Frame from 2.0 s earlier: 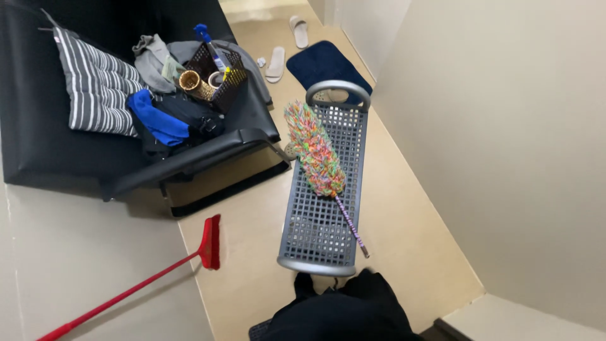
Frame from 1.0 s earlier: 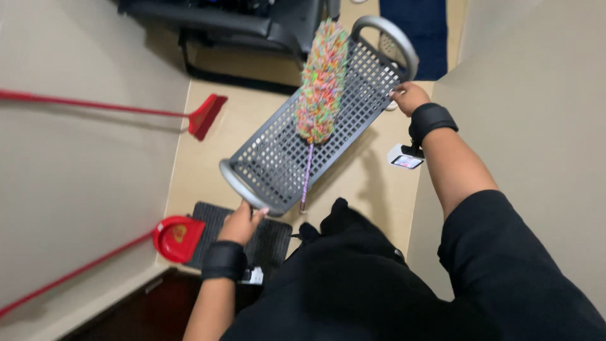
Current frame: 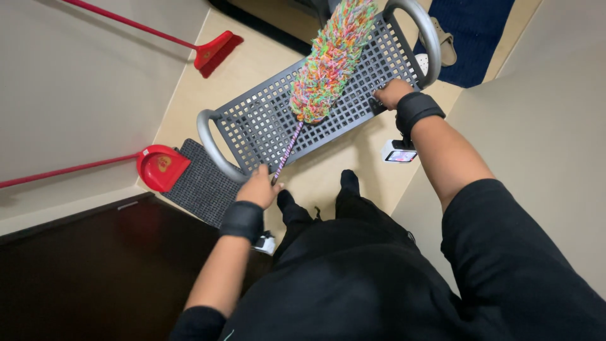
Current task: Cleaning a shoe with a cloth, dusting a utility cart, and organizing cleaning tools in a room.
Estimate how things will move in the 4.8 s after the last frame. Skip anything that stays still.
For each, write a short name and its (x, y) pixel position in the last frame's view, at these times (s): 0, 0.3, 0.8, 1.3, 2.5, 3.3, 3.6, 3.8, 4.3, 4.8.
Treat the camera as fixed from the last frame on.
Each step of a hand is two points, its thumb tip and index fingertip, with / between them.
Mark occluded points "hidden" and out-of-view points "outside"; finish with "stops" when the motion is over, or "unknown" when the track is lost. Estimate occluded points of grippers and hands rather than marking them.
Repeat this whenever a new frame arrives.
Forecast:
multicolored fluffy duster: (327, 76) (327, 76) (333, 77) (338, 73) (306, 140) (382, 97) (293, 148) (328, 129) (279, 156) (300, 132)
left hand: (280, 186)/(265, 176) (280, 176)/(273, 165) (306, 178)/(299, 174) (264, 162)/(241, 128) (258, 160)/(236, 109) stops
right hand: (373, 93)/(382, 96) (375, 96)/(386, 98) (320, 146)/(325, 139) (384, 149)/(387, 149) (381, 183)/(385, 182) (402, 166)/(408, 173) (364, 189)/(371, 188) (391, 181)/(397, 180) (362, 186)/(368, 182) (364, 181)/(369, 178)

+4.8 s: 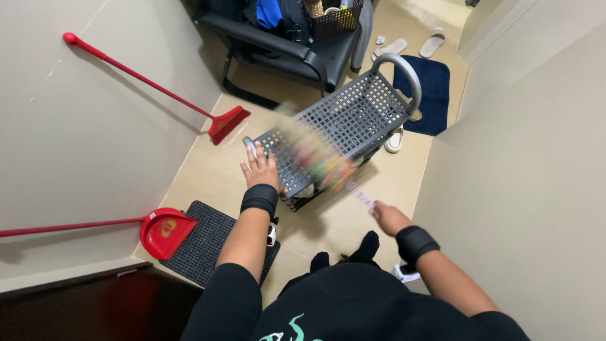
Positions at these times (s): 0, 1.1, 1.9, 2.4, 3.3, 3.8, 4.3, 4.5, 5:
multicolored fluffy duster: (324, 161) (398, 130) (361, 146) (406, 144) (333, 161) (401, 125) (380, 126) (389, 123) (385, 94)
right hand: (376, 209)/(379, 208) (406, 199)/(409, 201) (399, 212)/(400, 209) (421, 211)/(425, 212) (389, 213)/(392, 212) (404, 192)/(409, 194) (403, 192)/(408, 194) (401, 191)/(404, 191) (398, 153)/(402, 153)

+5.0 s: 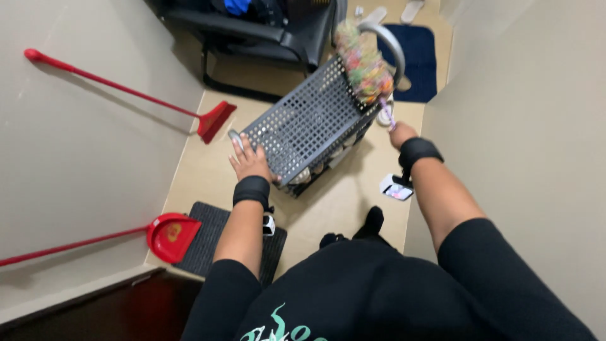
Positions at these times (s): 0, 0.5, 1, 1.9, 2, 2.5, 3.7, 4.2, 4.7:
multicolored fluffy duster: (367, 71) (327, 89) (319, 91) (336, 171) (372, 142) (360, 142) (423, 105) (419, 123) (426, 111)
right hand: (387, 130)/(392, 130) (372, 135)/(376, 135) (364, 139)/(370, 140) (407, 209)/(412, 208) (416, 205)/(421, 204) (413, 201)/(417, 201) (431, 189)/(434, 190) stops

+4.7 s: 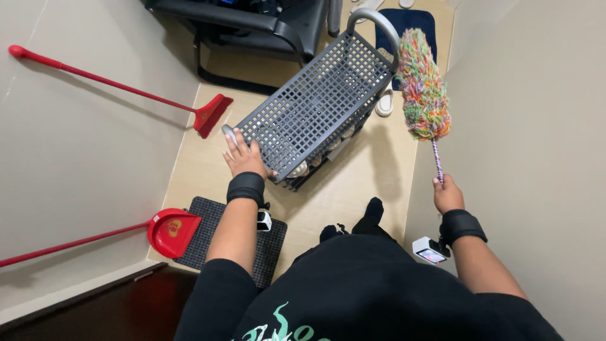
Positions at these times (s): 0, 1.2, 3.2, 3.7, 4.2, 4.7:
gray plastic utility cart: (312, 106) (253, 150) (196, 145) stops
multicolored fluffy duster: (425, 97) (372, 160) hidden hidden hidden hidden
left hand: (276, 174)/(251, 141) (194, 200)/(170, 187) (226, 263)/(215, 264) (151, 277)/(132, 278) outside unknown
right hand: (434, 178)/(439, 181) (403, 192)/(404, 195) unknown

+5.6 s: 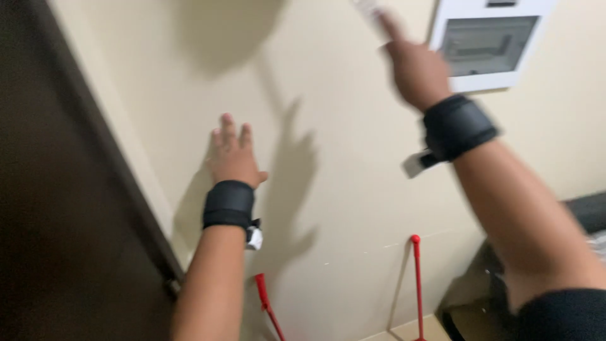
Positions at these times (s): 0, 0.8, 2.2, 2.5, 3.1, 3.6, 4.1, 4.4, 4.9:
multicolored fluffy duster: (365, 8) (469, 64) (293, 189) (271, 278) outside outside outside outside outside
right hand: (397, 44)/(395, 10) (463, 156)/(470, 149) (363, 276)/(367, 272) (371, 316)/(371, 311) outside outside outside outside outside

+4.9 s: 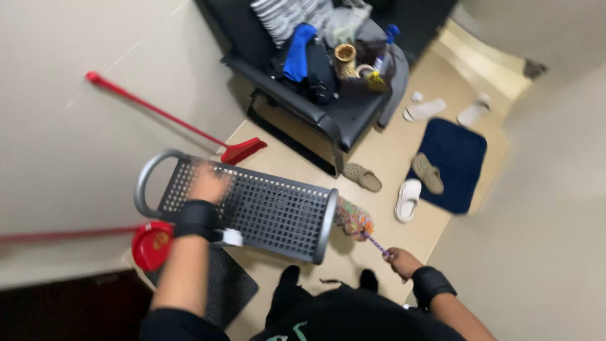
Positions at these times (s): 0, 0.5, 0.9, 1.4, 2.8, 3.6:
gray plastic utility cart: (246, 208) (247, 211) (210, 223) (194, 218) (172, 235) (189, 220)
multicolored fluffy duster: (355, 223) (355, 203) (339, 227) (296, 219) (251, 210) (274, 154)
left hand: (235, 176)/(219, 165) (318, 221)/(311, 202) (266, 248)/(260, 238) (256, 259)/(242, 251) (251, 247)/(232, 250) (260, 221)/(243, 226)
right hand: (384, 255)/(383, 258) (391, 230)/(390, 231) (382, 243)/(381, 244) (327, 235)/(332, 236) (339, 210)/(341, 203) (334, 189)/(342, 187)

